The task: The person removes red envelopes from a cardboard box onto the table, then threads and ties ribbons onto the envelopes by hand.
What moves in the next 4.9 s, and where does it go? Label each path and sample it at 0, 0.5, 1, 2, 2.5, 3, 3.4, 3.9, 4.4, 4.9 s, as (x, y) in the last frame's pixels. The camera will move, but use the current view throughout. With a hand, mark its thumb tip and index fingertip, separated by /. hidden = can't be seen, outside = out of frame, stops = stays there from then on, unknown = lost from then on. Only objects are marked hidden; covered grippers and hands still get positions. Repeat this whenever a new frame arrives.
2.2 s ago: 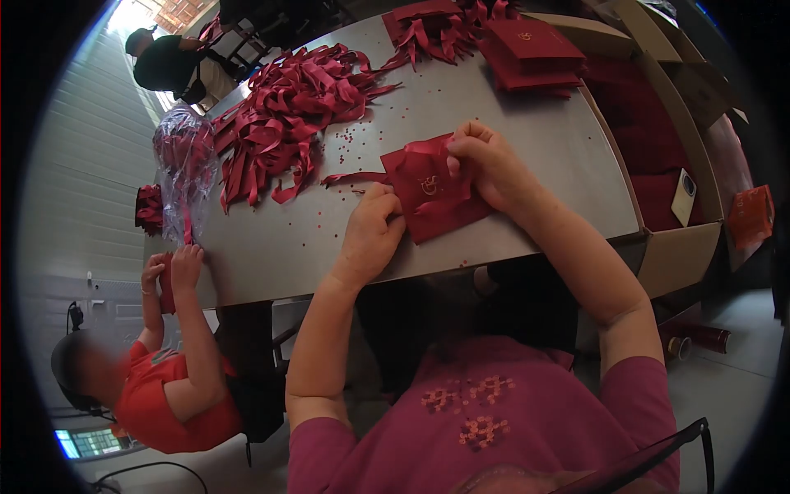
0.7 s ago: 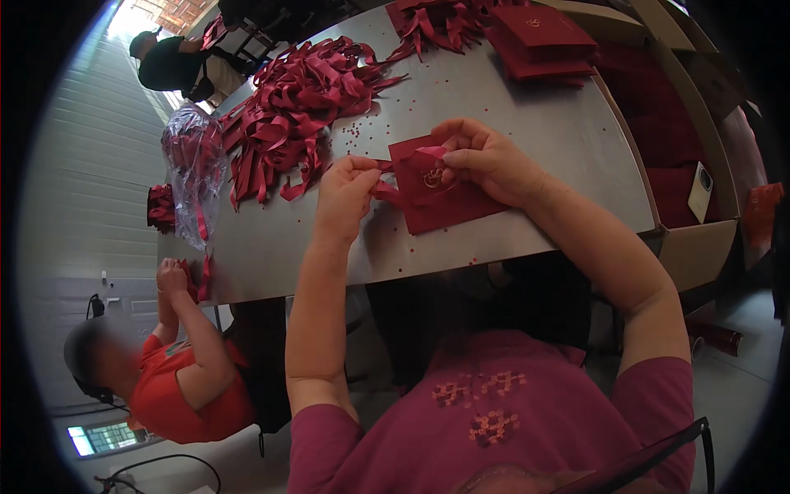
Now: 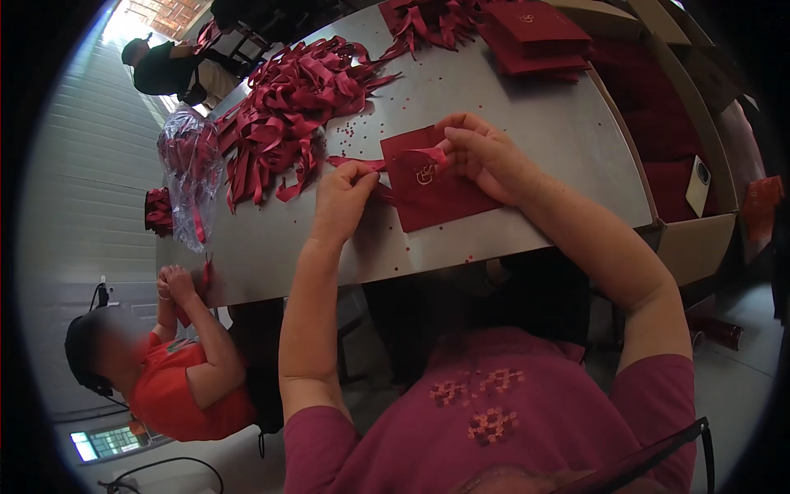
red paper envelope with gold logo: (436, 178) (434, 182) (438, 189) outside stops
red satin ribbon: (432, 157) (377, 186) (384, 205) (410, 27) hidden hidden hidden hidden hidden hidden
red paper envelope with gold logo: (535, 23) (535, 23) (535, 23) (535, 23) (535, 26) (529, 21) (449, 129) (455, 157) (450, 158) (443, 158)
red satin ribbon: hidden hidden hidden hidden hidden hidden hidden hidden (325, 96) outside
left hand: (374, 175)/(376, 177) (330, 190)/(333, 190) (404, 162)/(401, 132) (382, 113)/(384, 121) (385, 113)/(389, 120) (386, 116)/(389, 122) (399, 122)/(399, 139) (417, 146)/(404, 134) (418, 146)/(399, 127) (404, 131)/(402, 123)
right hand: (447, 130)/(439, 128) (446, 127)/(434, 139) (447, 133)/(433, 145) (416, 16)/(423, 4) (514, 53)/(528, 27) (522, 60)/(525, 39) (435, 184)/(438, 160) (373, 103)/(378, 102) (341, 108)/(341, 104) outside

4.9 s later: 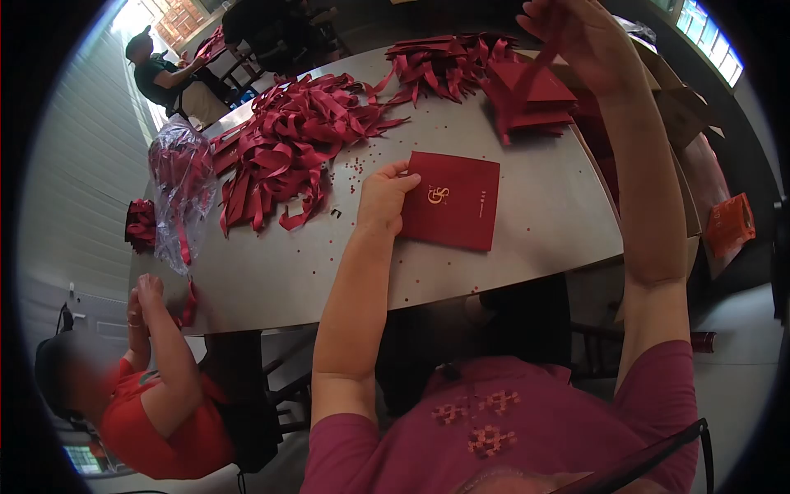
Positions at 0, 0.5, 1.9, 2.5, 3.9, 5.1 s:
red paper envelope with gold logo: (449, 200) (452, 203) (454, 196) (452, 204) (459, 192) (468, 204)
red satin ribbon: (535, 68) (556, 205) (537, 207) (536, 205) (528, 190) (458, 188)
left hand: (419, 172)/(416, 165) (413, 169)/(413, 164) (422, 177)/(395, 138) (429, 177)/(438, 159) (414, 170)/(420, 153) (392, 184)/(387, 178)
right hand: (544, 10)/(538, 13) (455, 170)/(453, 167) (453, 177)/(454, 172) (450, 182)/(450, 176) (430, 168)/(423, 161) (460, 203)/(457, 173)

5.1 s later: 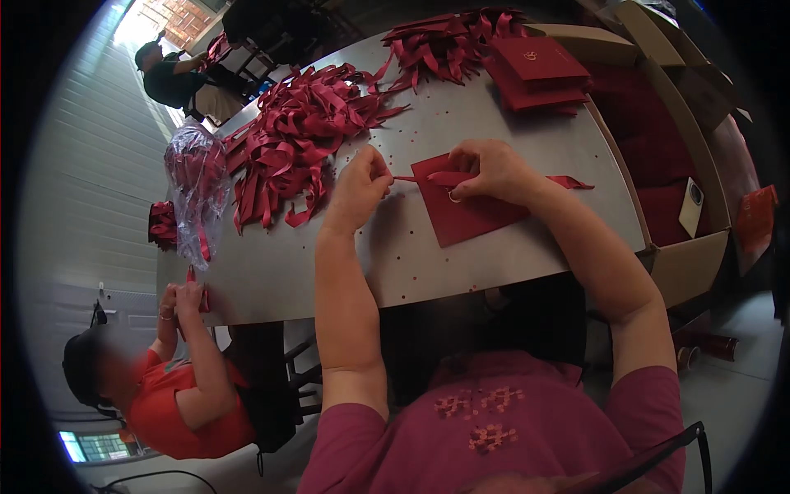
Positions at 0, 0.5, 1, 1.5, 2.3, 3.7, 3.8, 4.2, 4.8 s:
red paper envelope with gold logo: (469, 196) (455, 193) (450, 189) (447, 186) (463, 182) (459, 189) (461, 190) (459, 186) (454, 186)
red satin ribbon: (457, 179) (499, 183) (451, 143) (436, 159) (446, 154) (451, 156) (452, 157) (457, 154) (442, 160)
left hand: (388, 178)/(382, 172) (381, 175)/(382, 169) (384, 166)/(383, 161) (363, 157)/(363, 155) (420, 199)/(417, 192) (436, 200)/(425, 176) (439, 199)/(423, 173) (420, 190)/(412, 188) (420, 201)/(418, 200)
right hand: (458, 196)/(456, 163) (570, 196)/(550, 176) (555, 114)/(535, 100) (469, 144)/(467, 136) (454, 186)/(454, 184) (454, 189)/(456, 188) (454, 190)/(455, 189) (454, 198)/(454, 196) (436, 208)/(439, 200)

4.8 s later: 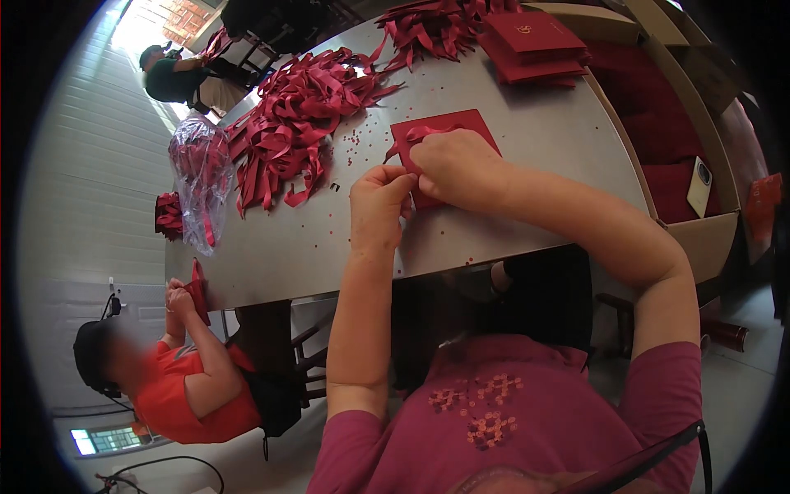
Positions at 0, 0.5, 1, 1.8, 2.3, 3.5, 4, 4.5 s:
red paper envelope with gold logo: (446, 157) (436, 162) (447, 153) (438, 163) (437, 165) (436, 162) (436, 163) (433, 170)
red satin ribbon: (432, 131) (415, 136) (436, 130) (437, 145) (443, 135) (426, 140) (422, 143) (388, 180)
left hand: (412, 173)/(410, 172) (405, 174)/(409, 176) (407, 183)/(410, 169) (399, 192)/(407, 190) (397, 196)/(405, 194) (378, 168)/(376, 165) (360, 179)/(359, 177) (329, 208)/(330, 206)
right hand: (427, 178)/(431, 171) (425, 178)/(425, 170) (429, 181)/(426, 176) (456, 141)/(449, 140) (447, 128)/(455, 119) (433, 133)/(419, 119) (443, 115)/(429, 119) (434, 115)/(425, 128)

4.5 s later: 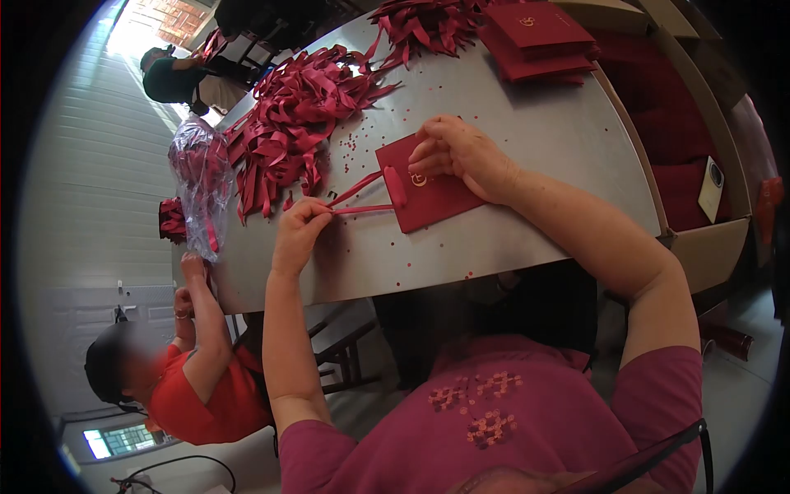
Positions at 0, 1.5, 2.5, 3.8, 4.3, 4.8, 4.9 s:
red paper envelope with gold logo: (431, 179) (456, 193) (452, 187) (463, 185) (464, 184) (458, 183) (456, 183)
red satin ribbon: (386, 188) (352, 221) hidden hidden hidden hidden hidden
red satin ribbon: hidden (379, 91) (609, 35) (595, 189) (599, 188) (586, 180) (583, 179)
left hand: (327, 219)/(327, 217) (431, 186)/(402, 180) (409, 172)/(408, 164) (421, 160)/(420, 149) (412, 143)/(413, 142) (407, 151)/(410, 145) (408, 154)/(410, 148)
right hand: (429, 124)/(421, 136) (396, 87)/(396, 82) outside (460, 156)/(457, 148) (447, 157)/(445, 151) (433, 140)/(433, 139) (431, 148)/(430, 145)

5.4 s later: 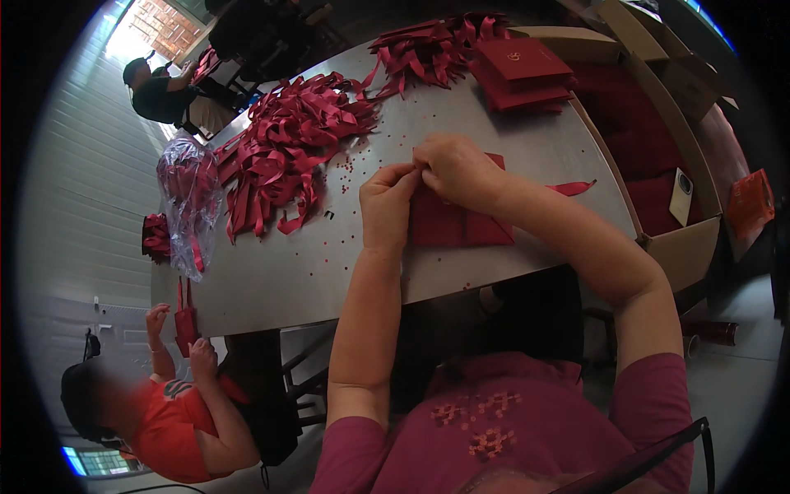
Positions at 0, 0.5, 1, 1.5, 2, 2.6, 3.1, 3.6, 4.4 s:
red paper envelope with gold logo: (458, 201) (470, 204) (471, 209) (469, 200) (464, 192) (468, 189) stops
red satin ribbon: hidden hidden (413, 227) hidden hidden (394, 183) (398, 175) hidden hidden
red satin ribbon: (564, 189) (507, 209) (574, 188) (444, 176) (487, 170) (454, 167) (447, 162) stops
left hand: (415, 172)/(418, 165) (428, 181)/(437, 170) (418, 187)/(420, 182) (421, 185)/(419, 159) (427, 190)/(426, 171) (415, 200)/(416, 204) (426, 192)/(420, 187) (432, 191)/(428, 178) (443, 189)/(431, 170)
right hand: (425, 166)/(424, 162) (440, 171)/(434, 163) (469, 210)/(459, 172) (479, 201)/(461, 162) (572, 174)/(556, 172) (470, 177)/(464, 170) (457, 196)/(458, 192) stops

